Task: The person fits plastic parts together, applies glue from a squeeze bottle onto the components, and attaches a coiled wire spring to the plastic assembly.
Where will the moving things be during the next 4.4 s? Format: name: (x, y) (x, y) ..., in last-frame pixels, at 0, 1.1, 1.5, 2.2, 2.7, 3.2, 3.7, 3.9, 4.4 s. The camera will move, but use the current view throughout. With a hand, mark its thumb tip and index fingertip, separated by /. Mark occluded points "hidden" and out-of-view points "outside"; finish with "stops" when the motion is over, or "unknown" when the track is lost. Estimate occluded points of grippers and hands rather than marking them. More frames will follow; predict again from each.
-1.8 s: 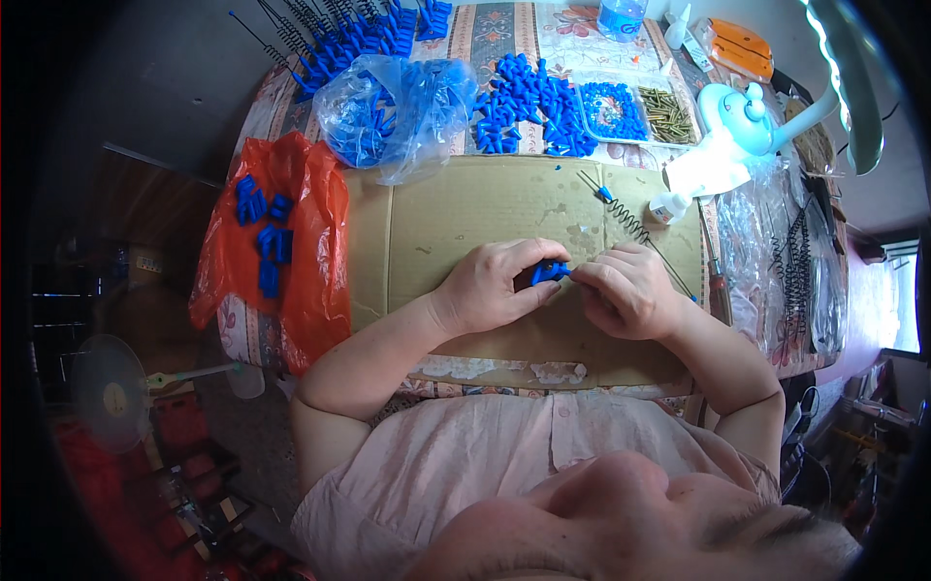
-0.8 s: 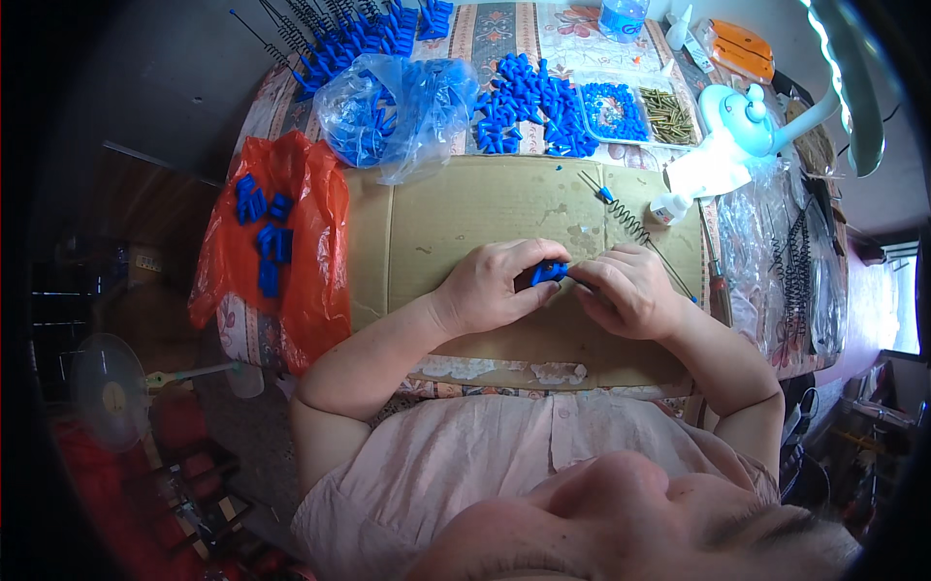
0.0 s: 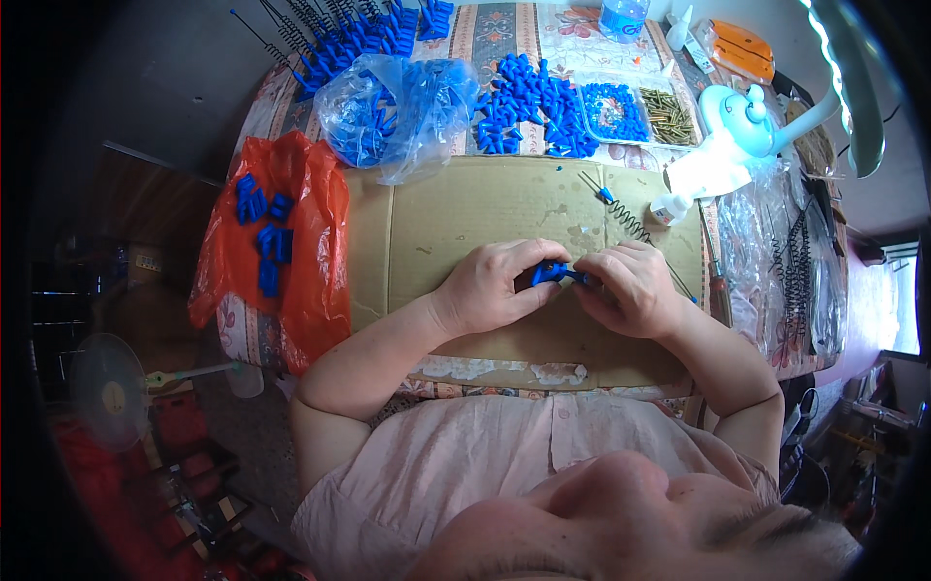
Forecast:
blue plastic assembly with square base: (548, 273) (550, 273) (550, 273) (544, 239) (535, 221) (553, 248) (557, 259) (555, 271) (546, 277)
left hand: (554, 287)/(566, 256) (553, 287)/(567, 255) (554, 287)/(568, 256) (544, 260)/(551, 219) (533, 239)/(537, 200) (544, 265)/(558, 231) (548, 275)/(565, 245) (552, 282)/(567, 254) (553, 284)/(561, 261)
right hand: (580, 289)/(581, 271) (580, 289)/(585, 271) (578, 291)/(582, 272) (583, 284)/(579, 246) (583, 287)/(576, 257) (580, 289)/(580, 259) (575, 292)/(579, 261) (575, 292)/(582, 269) (572, 293)/(588, 281)

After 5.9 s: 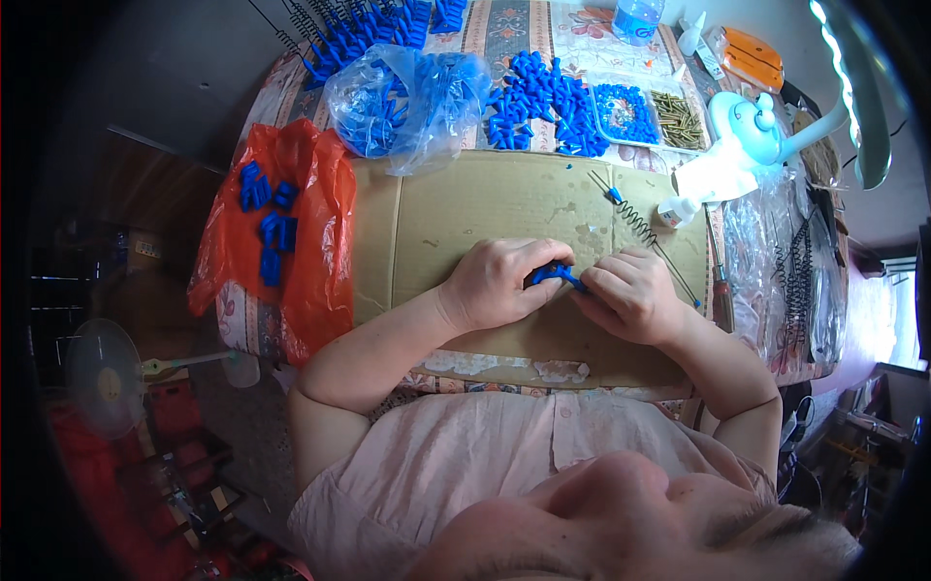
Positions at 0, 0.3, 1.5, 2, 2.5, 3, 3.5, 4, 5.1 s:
blue plastic assembly with square base: (551, 273) (552, 273) (552, 274) (551, 272) (552, 273) (551, 272) (553, 272) (562, 267) (538, 221)
left hand: (558, 283)/(568, 258) (556, 281)/(568, 258) (559, 282)/(569, 259) (558, 281)/(568, 256) (559, 282)/(569, 257) (558, 281)/(570, 256) (559, 282)/(571, 255) (562, 274)/(570, 251) (537, 221)/(530, 205)
right hand: (578, 295)/(595, 288) (577, 294)/(595, 289) (578, 297)/(592, 286) (578, 296)/(592, 285) (579, 296)/(591, 285) (579, 297)/(589, 283) (579, 296)/(591, 285) (577, 296)/(584, 279) (678, 224)/(690, 206)

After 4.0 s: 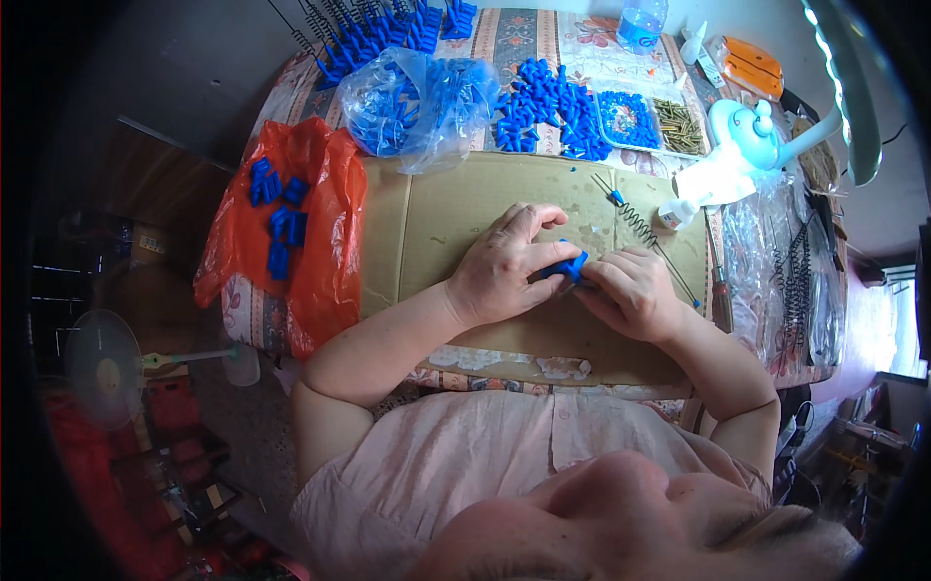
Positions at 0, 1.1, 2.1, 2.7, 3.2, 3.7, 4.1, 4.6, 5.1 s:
blue plastic assembly with square base: (566, 266) (543, 222) (555, 244) (561, 250) (525, 198) (555, 253) (555, 237) (491, 166) (473, 161)
white squeeze glue bottle: (676, 212) (676, 212) (630, 233) (631, 245) (634, 238) (632, 236) (638, 233) (635, 231) hidden
left hand: (565, 273)/(574, 250) (541, 222)/(535, 207) (556, 241)/(547, 230) (555, 244)/(552, 236) (493, 177)/(511, 182) (555, 250)/(555, 238) (544, 227)/(545, 222) (467, 161)/(488, 168) (454, 155)/(477, 156)
right hand: (580, 295)/(586, 278) (678, 227)/(691, 210) (619, 256)/(622, 217) (624, 266)/(625, 230) (625, 258)/(625, 225) (624, 260)/(624, 223) (633, 257)/(631, 214) (629, 255)/(627, 212) unknown

